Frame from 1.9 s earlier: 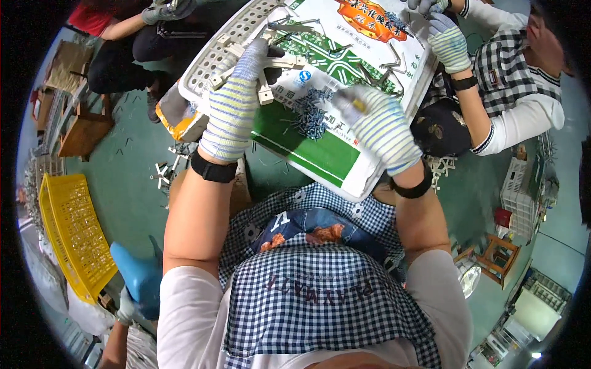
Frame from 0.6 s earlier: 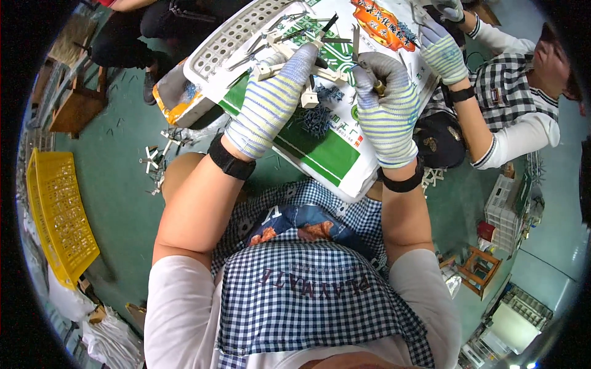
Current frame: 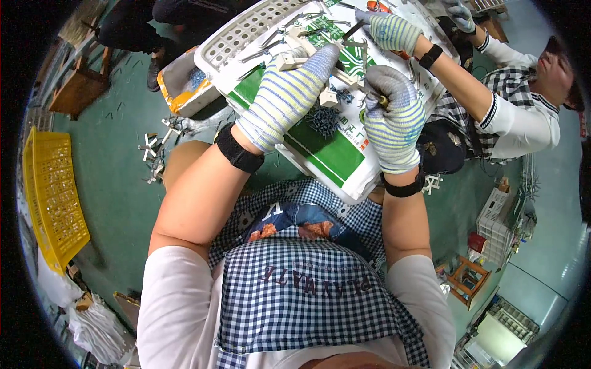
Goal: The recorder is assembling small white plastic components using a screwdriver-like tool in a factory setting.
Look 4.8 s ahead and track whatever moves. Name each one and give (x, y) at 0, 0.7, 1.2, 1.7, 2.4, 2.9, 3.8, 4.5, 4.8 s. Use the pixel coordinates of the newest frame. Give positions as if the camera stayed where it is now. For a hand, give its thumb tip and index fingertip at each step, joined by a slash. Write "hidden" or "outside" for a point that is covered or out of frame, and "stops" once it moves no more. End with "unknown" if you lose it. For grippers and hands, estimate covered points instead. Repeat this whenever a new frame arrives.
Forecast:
white star-shaped plastic component: (314, 61) (310, 63) (311, 62) (323, 81) (327, 87) (322, 84) (326, 83) (321, 81) (320, 83)
yellow-handled screwdriver: (381, 99) (389, 99) (395, 100) (383, 105) (374, 113) (372, 109) (380, 117) (376, 112) (376, 111)
left hand: (329, 59)/(335, 65) (333, 61)/(341, 69) (333, 61)/(334, 71) (339, 77)/(321, 92) (340, 94)/(326, 100) (337, 88)/(320, 95) (343, 90)/(349, 95) (339, 88)/(341, 94) (339, 91)/(341, 95)
right hand: (371, 95)/(368, 79) (364, 104)/(360, 97) (363, 94)/(376, 77) (361, 108)/(355, 97) (351, 120)/(348, 111) (351, 111)/(347, 106) (356, 130)/(348, 122) (351, 123)/(346, 114) (352, 123)/(348, 115)

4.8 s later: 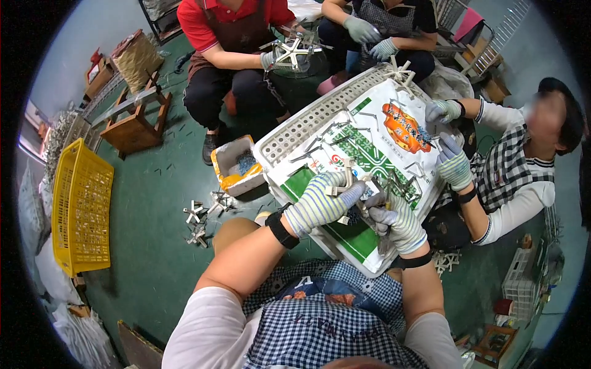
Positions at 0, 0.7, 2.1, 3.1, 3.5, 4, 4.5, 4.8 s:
white star-shaped plastic component: (348, 183) (350, 188) (346, 182) (332, 162) (342, 173) (342, 171) (345, 165) (353, 162)
yellow-handled screwdriver: (389, 202) (381, 200) (380, 216) (398, 192) (398, 199) (409, 199) (418, 192) (418, 195)
left hand: (361, 189)/(364, 191) (365, 201)/(362, 198) (362, 195)/(367, 175) (351, 169)/(353, 158) (358, 183)/(354, 180) (359, 183)/(352, 180) (361, 178)/(355, 179) (362, 177)/(353, 176)
right hand: (371, 212)/(369, 206) (372, 214)/(363, 208) (371, 196)/(362, 200) (400, 197)/(401, 183) (401, 210)/(400, 194) (409, 203)/(409, 188) (411, 213)/(416, 186) (415, 208)/(417, 185)

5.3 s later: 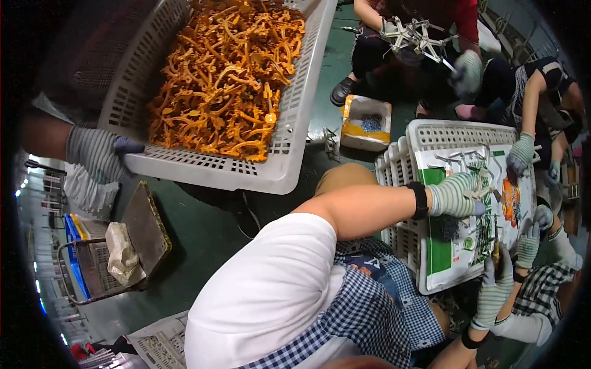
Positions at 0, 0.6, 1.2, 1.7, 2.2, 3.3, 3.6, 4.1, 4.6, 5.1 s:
white star-shaped plastic component: (478, 191) (478, 192) (479, 193) (479, 190) (478, 187) (470, 192) (469, 192) (469, 203) stops
yellow-handled screwdriver: (496, 249) (497, 241) (491, 237) (496, 243) (496, 244) (493, 254) (492, 253) (491, 250) (484, 255) (486, 254)
left hand: (479, 213)/(467, 201) (479, 209)/(466, 205) (481, 209)/(467, 206) (480, 209)/(469, 202) (481, 210)/(473, 202) (474, 208)/(473, 207) (475, 210)/(472, 205) (477, 219)/(463, 210) (476, 219)/(461, 215) (474, 219)/(460, 215)
right hand: (490, 263)/(499, 248) (494, 251)/(501, 240) (487, 249)/(494, 237) (489, 255)/(500, 241) (490, 261)/(501, 248) (489, 275)/(500, 261) (488, 274)/(499, 258) (494, 277)/(497, 260) (484, 272)/(487, 261) (484, 271)/(491, 264)

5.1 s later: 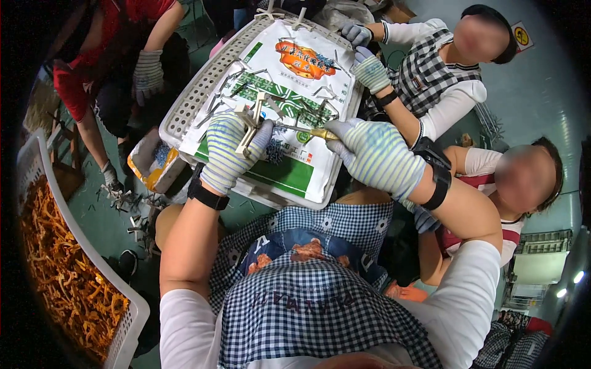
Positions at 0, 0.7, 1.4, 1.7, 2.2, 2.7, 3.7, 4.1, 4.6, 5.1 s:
white star-shaped plastic component: (253, 126) (245, 124) (247, 126) (242, 122) (249, 124) (253, 127) (238, 94) (246, 105) (235, 98) (215, 91)
yellow-handled screwdriver: (317, 133) (310, 125) (315, 135) (309, 127) (325, 135) (320, 137) (327, 118) (303, 136) (344, 119) (335, 113)
left hand: (271, 128)/(259, 140) (263, 127)/(253, 139) (268, 128)/(253, 139) (264, 120)/(254, 138) (267, 127)/(256, 139) (268, 133)/(264, 134) (249, 93)/(256, 89) (266, 114)/(259, 99) (259, 108)/(247, 93) (236, 94)/(223, 89)
right hand: (334, 145)/(334, 131) (339, 137)/(324, 122) (335, 147)/(333, 128) (338, 145)/(331, 123) (337, 144)/(335, 135) (335, 145)/(335, 133) (316, 133)/(320, 130) (298, 151)/(300, 139) (322, 131)/(325, 125) (321, 122)/(321, 118)

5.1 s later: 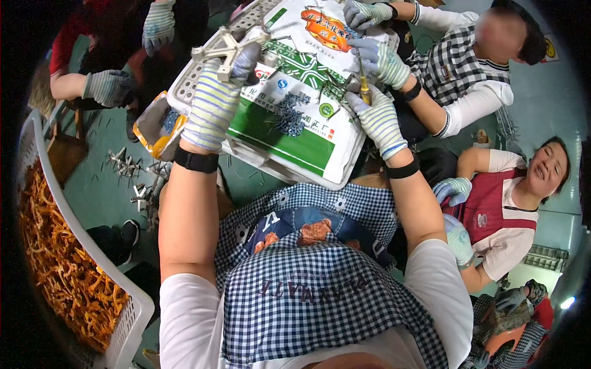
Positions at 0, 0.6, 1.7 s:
white star-shaped plastic component: (232, 51) (211, 49) (247, 58)
yellow-handled screwdriver: (364, 87) (295, 59) (326, 58)
left hand: (257, 54)/(241, 50) (217, 66)/(212, 61) (276, 80)/(267, 45)
right hand: (348, 95)/(348, 91) (289, 72)/(295, 57) (305, 74)/(296, 70)

